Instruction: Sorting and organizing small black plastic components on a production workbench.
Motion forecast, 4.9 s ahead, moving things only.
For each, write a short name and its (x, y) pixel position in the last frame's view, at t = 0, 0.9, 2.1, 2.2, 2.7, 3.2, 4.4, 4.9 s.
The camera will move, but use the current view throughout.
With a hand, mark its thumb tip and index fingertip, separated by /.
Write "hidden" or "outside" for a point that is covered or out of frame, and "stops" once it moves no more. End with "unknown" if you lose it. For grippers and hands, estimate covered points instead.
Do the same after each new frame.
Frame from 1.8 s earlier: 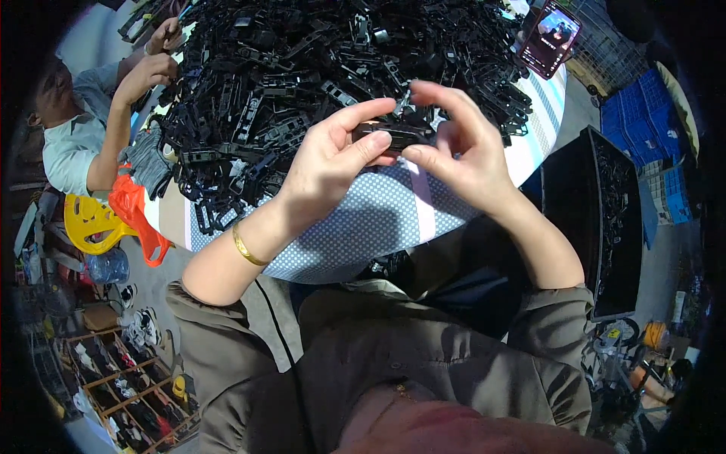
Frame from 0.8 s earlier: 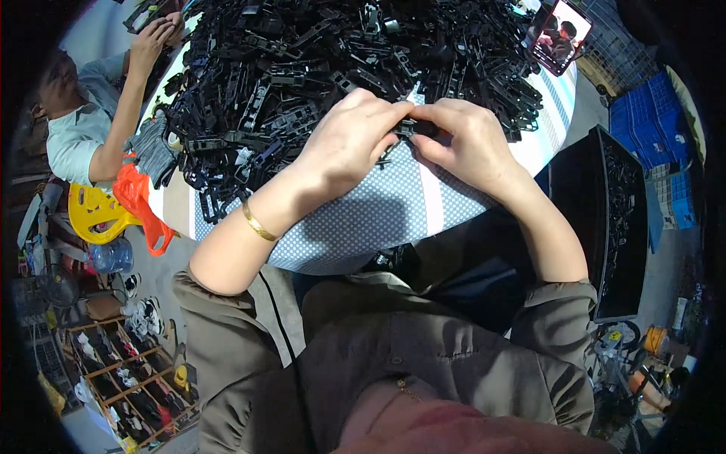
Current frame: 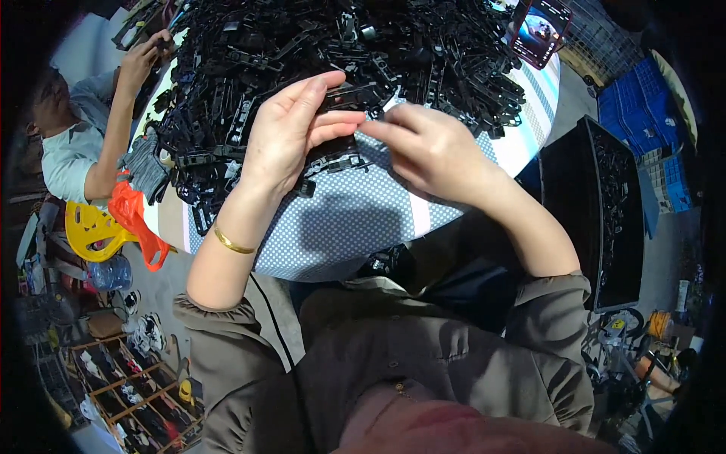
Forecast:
long black plastic housing: (346, 99) (369, 117) (352, 96) (351, 104) (377, 127) (376, 126) (383, 135) hidden
black plastic frame clip: hidden hidden (416, 125) (422, 126) (390, 129) (391, 125) (390, 135) hidden
left hand: (318, 78)/(341, 79) (361, 114)/(374, 102) (327, 90)/(341, 79) (333, 95)/(345, 85) (370, 128)/(379, 103) (368, 128)/(376, 103) (378, 133)/(386, 106) (412, 204)/(433, 165)
right hand: (398, 155)/(368, 131) (406, 118)/(402, 103) (425, 135)/(420, 114) (428, 134)/(419, 110) (403, 119)/(391, 107) (404, 119)/(399, 107) (405, 141)/(401, 134) (419, 67)/(413, 39)

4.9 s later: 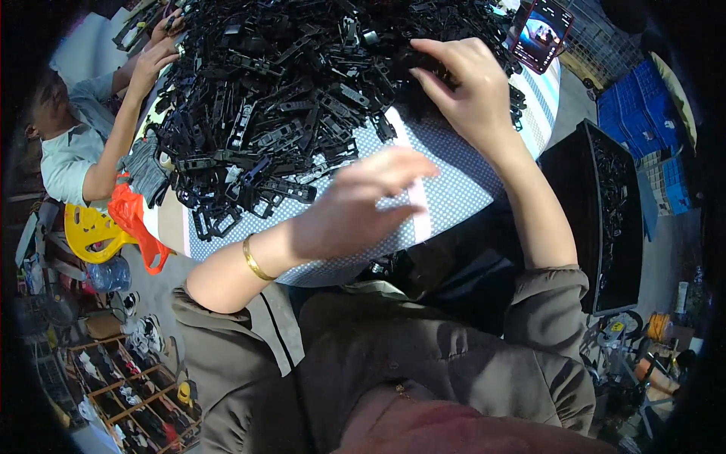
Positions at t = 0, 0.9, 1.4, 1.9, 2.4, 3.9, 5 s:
long black plastic housing: hidden (400, 204) (378, 121) (376, 118) (384, 137) (371, 123) hidden
left hand: (414, 211)/(436, 172) (404, 193)/(410, 189) (355, 118)/(369, 107) (355, 121)/(366, 103) (379, 143)/(384, 119) (367, 129)/(366, 105) (291, 102)/(278, 101)
right hand: (422, 72)/(417, 44) (411, 134)/(398, 112) (412, 133)/(411, 126) (404, 121)/(411, 120) (409, 126)/(433, 132) (392, 116)/(393, 107) (400, 207)/(398, 178)

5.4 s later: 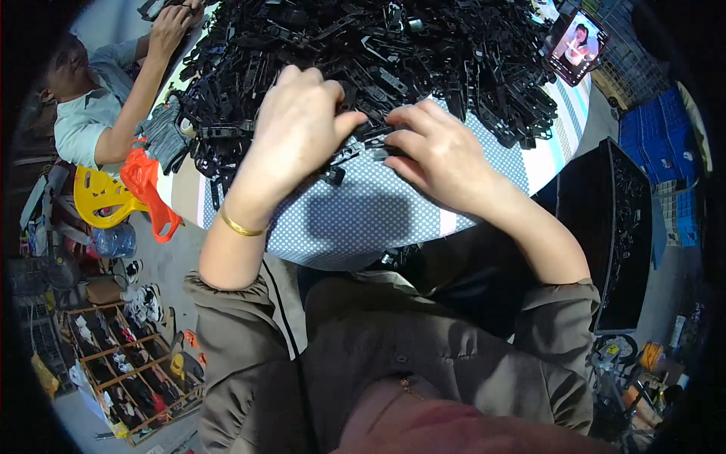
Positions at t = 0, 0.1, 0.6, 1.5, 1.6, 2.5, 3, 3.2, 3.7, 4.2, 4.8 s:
long black plastic housing: hidden hidden (398, 116) (405, 109) (406, 108) (418, 117) (442, 177) (438, 175) (419, 129) (406, 123) (412, 126)
small black plastic insert: hidden (413, 141) (444, 103) (443, 109) (445, 107) hidden hidden hidden hidden hidden hidden
black plastic frame clip: hidden hidden hidden hidden hidden hidden hidden hidden (440, 87) (417, 116) (423, 126)
left hand: (350, 117)/(332, 100) (357, 122)/(344, 104) (392, 124)/(398, 107) (396, 107)/(406, 95) (397, 106)/(407, 94) (413, 122)/(418, 98) (443, 180)/(447, 165) (444, 179)/(449, 163) (405, 114)/(426, 113) (395, 104)/(419, 111) (399, 113)/(420, 107)
right hand: (395, 162)/(395, 139) (417, 150)/(421, 130) (454, 107)/(445, 97) (449, 126)/(447, 104) (451, 124)/(450, 100) (436, 122)/(459, 129) (369, 90)/(361, 74) (348, 85)/(343, 74) (442, 81)/(433, 56) (434, 136)/(428, 115) (445, 153)/(439, 134)

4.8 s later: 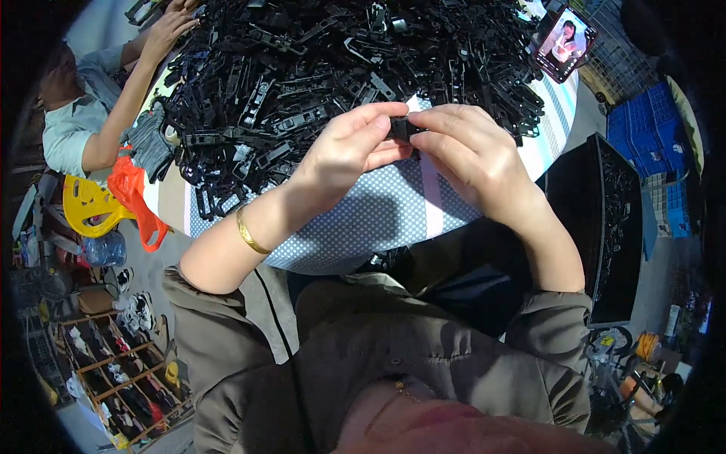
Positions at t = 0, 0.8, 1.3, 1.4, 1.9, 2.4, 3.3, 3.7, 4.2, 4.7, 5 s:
long black plastic housing: hidden hidden hidden hidden (318, 104) (336, 71) (397, 116) (393, 126) (429, 202) (428, 203) (400, 130)
left hand: (384, 116)/(405, 108) (400, 131)/(400, 82) (313, 121)/(304, 97) (321, 121)/(316, 98) (318, 120)/(335, 82) (329, 65)/(332, 52) (381, 114)/(396, 97) (394, 126)/(401, 105) (428, 201)/(433, 182) (430, 203)/(434, 196) (388, 121)/(401, 116)
right hand: (431, 155)/(425, 136) (420, 143)/(411, 118) (406, 190)/(403, 166) (400, 144)/(397, 123) (396, 166)/(399, 157) (387, 169)/(384, 152) (425, 127)/(423, 111) (421, 142)/(418, 119) (413, 92)/(411, 80) (395, 96)/(370, 68) (438, 91)/(427, 60)

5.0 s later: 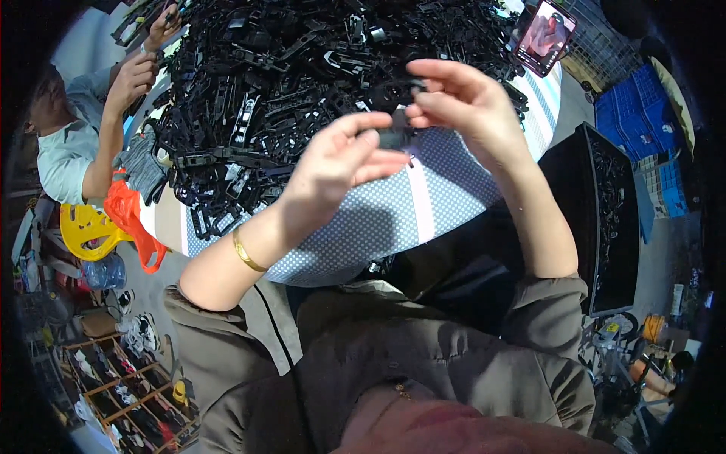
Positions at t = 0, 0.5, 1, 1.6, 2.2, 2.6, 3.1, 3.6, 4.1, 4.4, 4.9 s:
long black plastic housing: (386, 138) (383, 120) (379, 126) (428, 193) hidden hidden hidden hidden hidden hidden hidden
black plastic frame clip: (415, 95) (401, 120) (390, 125) (435, 198) hidden hidden hidden hidden hidden hidden hidden
long black plastic housing: hidden hidden hidden hidden hidden hidden hidden (366, 86) (376, 126) stops
left hand: (374, 131)/(387, 125) (361, 120)/(374, 103) (375, 127)/(370, 96) (411, 192)/(432, 166) (467, 126)/(469, 49) (442, 176)/(442, 115) (337, 106)/(349, 93) (351, 105)/(353, 77) (388, 137)/(388, 115) (384, 137)/(392, 110) (382, 131)/(388, 107)
right hand: (420, 98)/(408, 67) (424, 125)/(413, 95) (410, 133)/(408, 104) (473, 48)/(440, 49) (476, 54)/(454, 59) (439, 77)/(412, 76) (371, 153)/(370, 133) (415, 137)/(392, 121) (417, 120)/(410, 103) (416, 128)/(414, 110) (411, 132)/(406, 114)

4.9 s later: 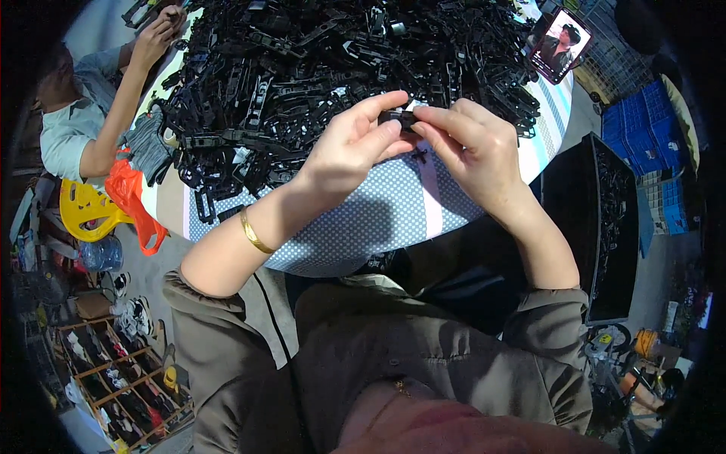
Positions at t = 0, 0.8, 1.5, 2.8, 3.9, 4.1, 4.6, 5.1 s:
black plastic frame clip: hidden hidden hidden hidden (426, 58) (426, 93) (413, 110) (407, 119)
left hand: (395, 125)/(402, 102) (387, 113)/(397, 99) (384, 114)/(394, 95) (393, 117)/(397, 94) (379, 109)/(397, 100) (375, 105)/(393, 96) (377, 106)/(395, 97) (390, 120)/(394, 86)
right hand: (424, 128)/(420, 109) (423, 131)/(415, 108) (415, 135)/(418, 102) (424, 122)/(434, 122) (435, 49)/(422, 45) (441, 94)/(426, 88) (428, 125)/(429, 115) (420, 137)/(412, 104)

